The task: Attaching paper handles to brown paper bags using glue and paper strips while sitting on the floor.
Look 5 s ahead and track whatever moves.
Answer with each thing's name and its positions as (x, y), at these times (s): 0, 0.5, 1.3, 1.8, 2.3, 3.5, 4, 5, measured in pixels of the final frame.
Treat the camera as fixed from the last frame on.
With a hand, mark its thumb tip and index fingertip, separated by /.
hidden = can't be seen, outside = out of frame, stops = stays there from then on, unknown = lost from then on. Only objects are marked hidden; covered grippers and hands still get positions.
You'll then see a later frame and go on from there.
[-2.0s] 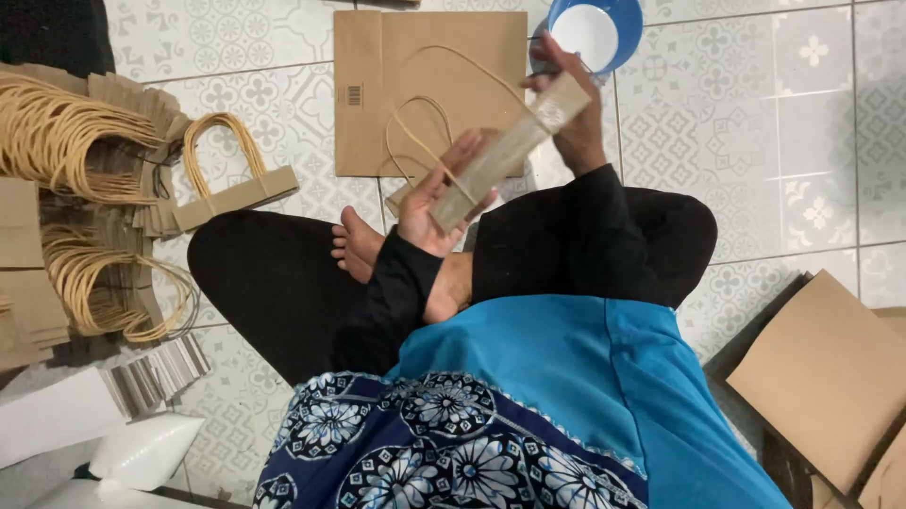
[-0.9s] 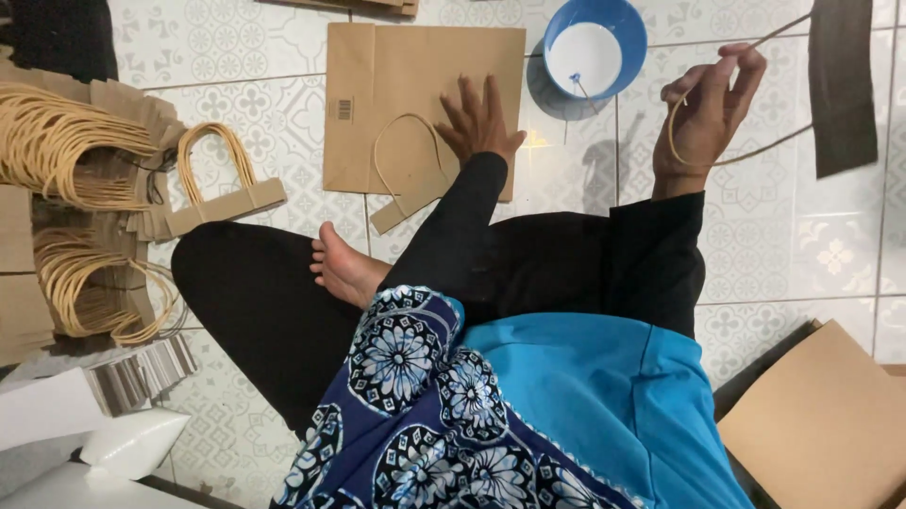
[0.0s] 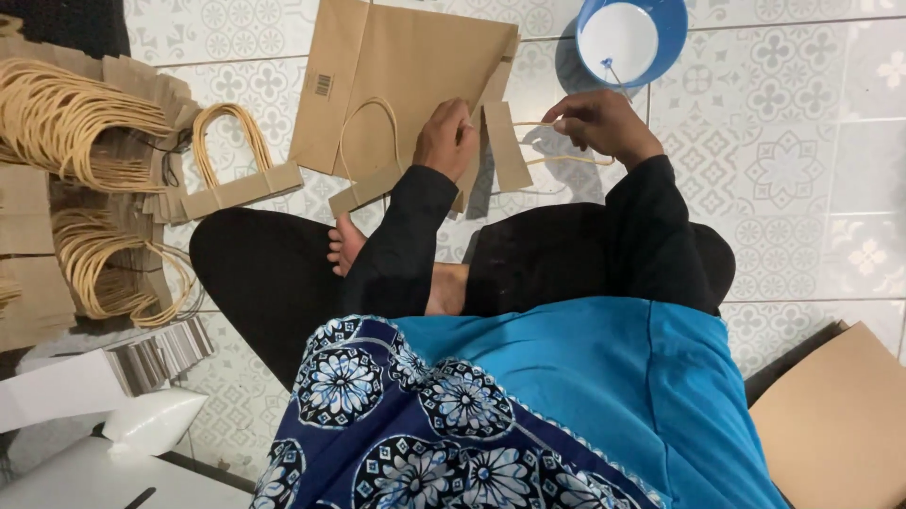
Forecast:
brown paper bag: (402, 99) (403, 99) (414, 98) (409, 109) stops
left hand: (463, 130)/(461, 128) (463, 132)/(468, 112) (480, 134)/(485, 113) (476, 136)/(481, 118) (474, 121)/(469, 119) (485, 137)/(489, 115) stops
right hand: (561, 128)/(550, 121) (550, 108)/(538, 99) (538, 123)/(524, 104) (538, 125)/(523, 105) (540, 128)/(525, 109) (541, 126)/(523, 104) stops

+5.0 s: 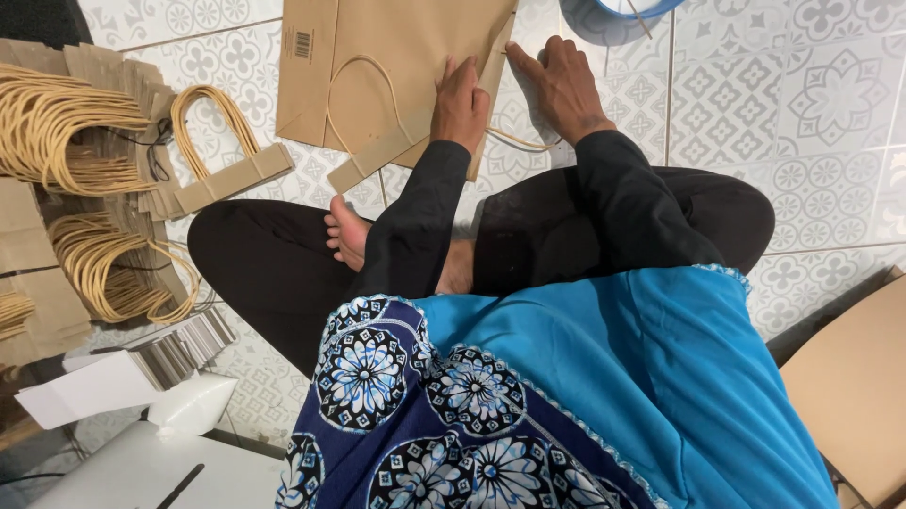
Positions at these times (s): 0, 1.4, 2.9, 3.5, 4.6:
paper handle with strip: (514, 106) (534, 83) (537, 82) (537, 79) (519, 103)
right hand: (534, 73)/(508, 46) (511, 128)/(486, 124) (501, 135)/(482, 134) (502, 131)/(487, 131) (522, 62)/(504, 48)

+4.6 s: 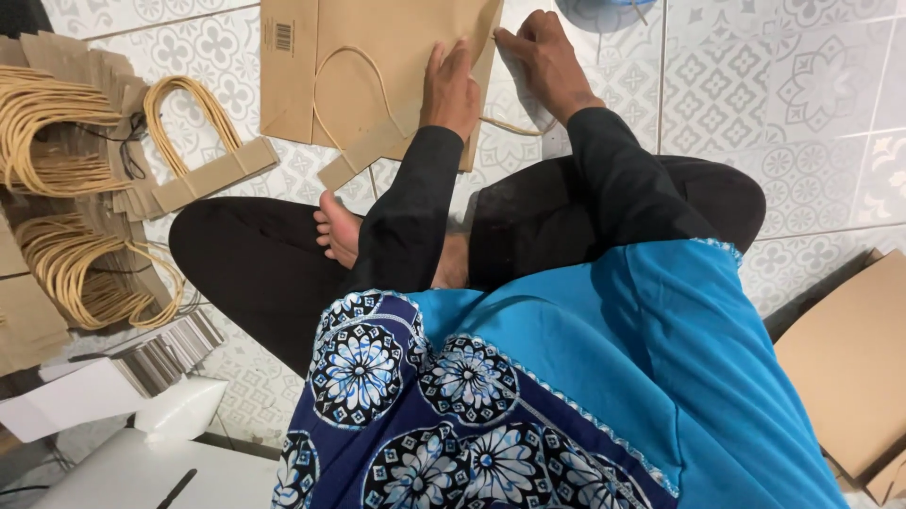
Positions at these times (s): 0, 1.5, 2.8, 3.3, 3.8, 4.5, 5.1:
paper handle with strip: (510, 93) (512, 107) (522, 86) (537, 63) stops
left hand: (464, 84)/(470, 48) (465, 75)/(469, 62) (470, 73)/(471, 68) (466, 70)/(469, 66) (467, 70)/(471, 63) (467, 71)/(473, 62) (469, 69)/(477, 49)
right hand: (512, 51)/(494, 36) (502, 39)/outside (504, 81)/(495, 77) (500, 109)/(484, 104) (504, 107)/(488, 104) stops

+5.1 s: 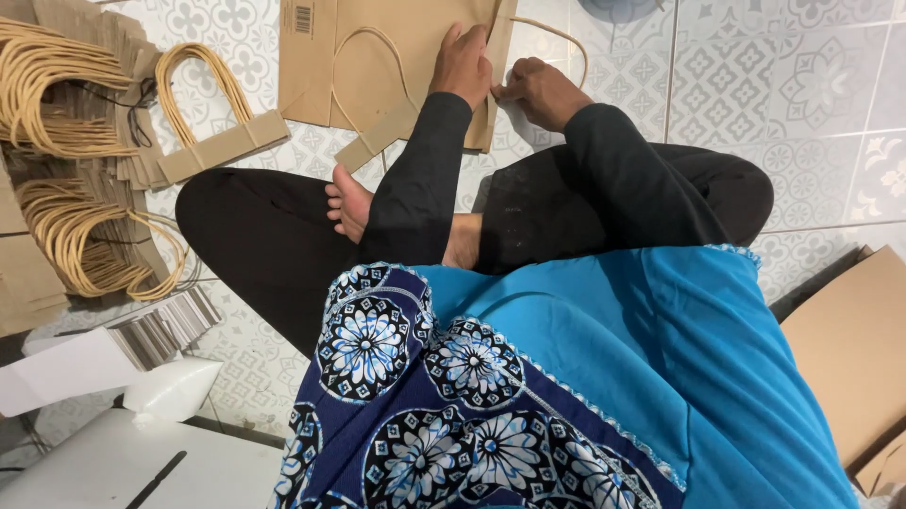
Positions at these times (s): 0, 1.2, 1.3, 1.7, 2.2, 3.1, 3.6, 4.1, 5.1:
brown paper bag: (392, 57) (396, 59) (395, 61) (396, 59) (398, 71) (399, 26) (399, 26) (399, 26) (395, 4)
left hand: (475, 58)/(485, 39) (483, 59)/(491, 37) (483, 62)/(490, 32) (485, 58)/(493, 35) (489, 64)/(499, 37) (515, 27)/outside (530, 20)/outside (537, 14)/outside (537, 30)/outside
right hand: (505, 95)/(497, 98) (517, 98)/(502, 98) (520, 100)/(498, 99) (500, 101)/(519, 100) (519, 115)/(505, 118) (520, 95)/(503, 78) (524, 130)/(502, 101) (510, 137)/(494, 108) outside

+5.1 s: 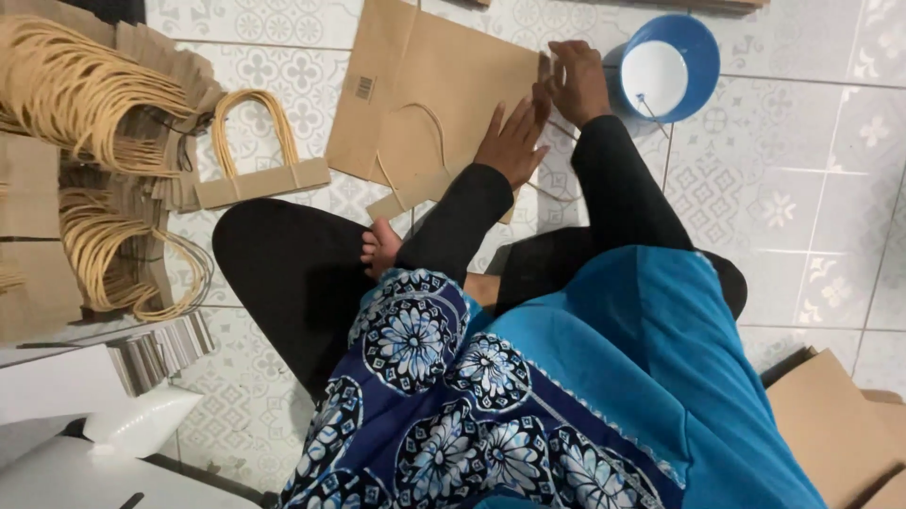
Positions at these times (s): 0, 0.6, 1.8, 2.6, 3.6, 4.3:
paper handle with strip: (412, 173) (401, 162) (462, 211) (513, 181) (522, 162) (542, 153)
glue applicator stick: (653, 116) (653, 116) (653, 116) (653, 116) (681, 96) (685, 92)
left hand: (546, 148)/(538, 113) (439, 122)/(442, 117) (403, 185)/(409, 173) (486, 209)/(500, 184) (511, 195)/(520, 185) (531, 185)/(535, 172)
right hand: (553, 76)/(552, 45) (557, 68)/(568, 52) (493, 216)/(492, 204) (541, 181)/(540, 169) (677, 113)/(683, 98) (698, 107)/(694, 104)

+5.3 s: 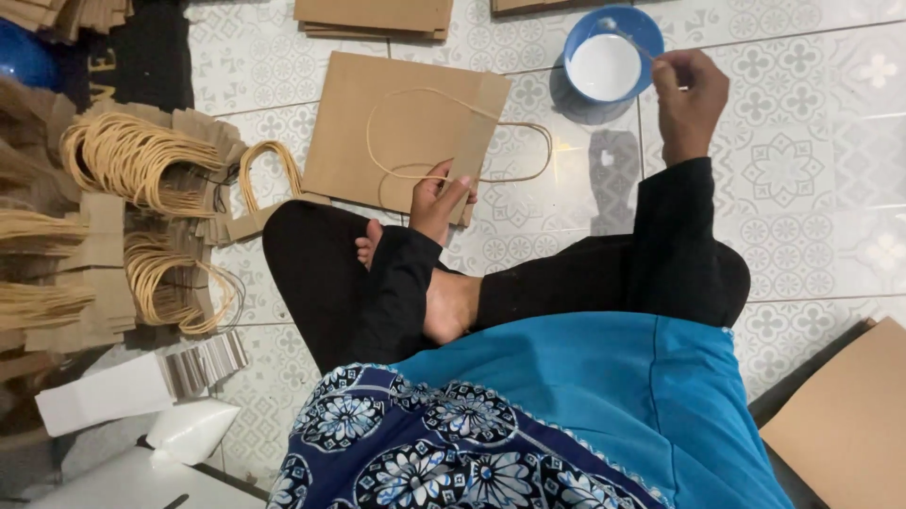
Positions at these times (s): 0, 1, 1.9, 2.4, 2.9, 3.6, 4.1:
glue applicator stick: (634, 42) (536, 146) (552, 133) (544, 150) (552, 148) (561, 146) (544, 171)
right hand: (659, 69)/(656, 66) (570, 149)/(569, 138) (577, 143)/(578, 135) (572, 155)/(572, 150) (579, 153)/(577, 148) (590, 149)/(589, 147) (580, 165)/(577, 169)

